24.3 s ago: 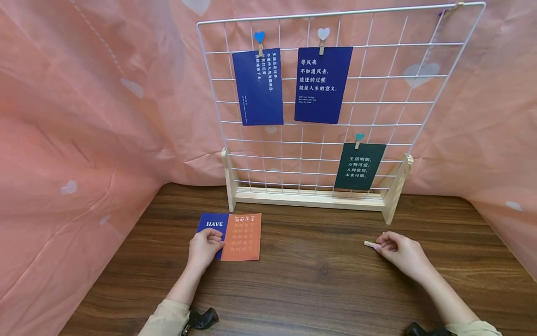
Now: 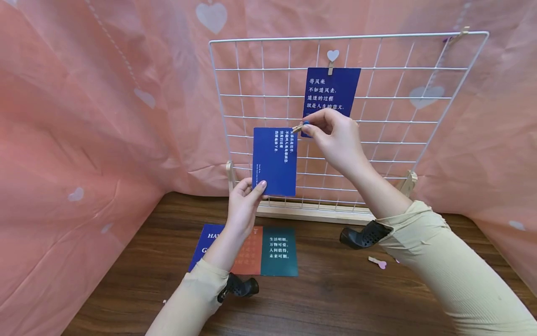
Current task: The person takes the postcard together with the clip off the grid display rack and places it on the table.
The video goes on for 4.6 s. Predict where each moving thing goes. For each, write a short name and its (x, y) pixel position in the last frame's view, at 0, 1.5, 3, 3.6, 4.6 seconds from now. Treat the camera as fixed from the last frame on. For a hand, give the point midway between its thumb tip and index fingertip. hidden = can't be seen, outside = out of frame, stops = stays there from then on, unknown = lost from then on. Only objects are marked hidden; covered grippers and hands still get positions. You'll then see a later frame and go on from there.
blue postcard with vertical text: hidden (304, 226) (307, 251) (309, 253) (316, 259)
blue heart wooden clip: hidden (348, 182) (393, 243) (397, 252) (402, 265)

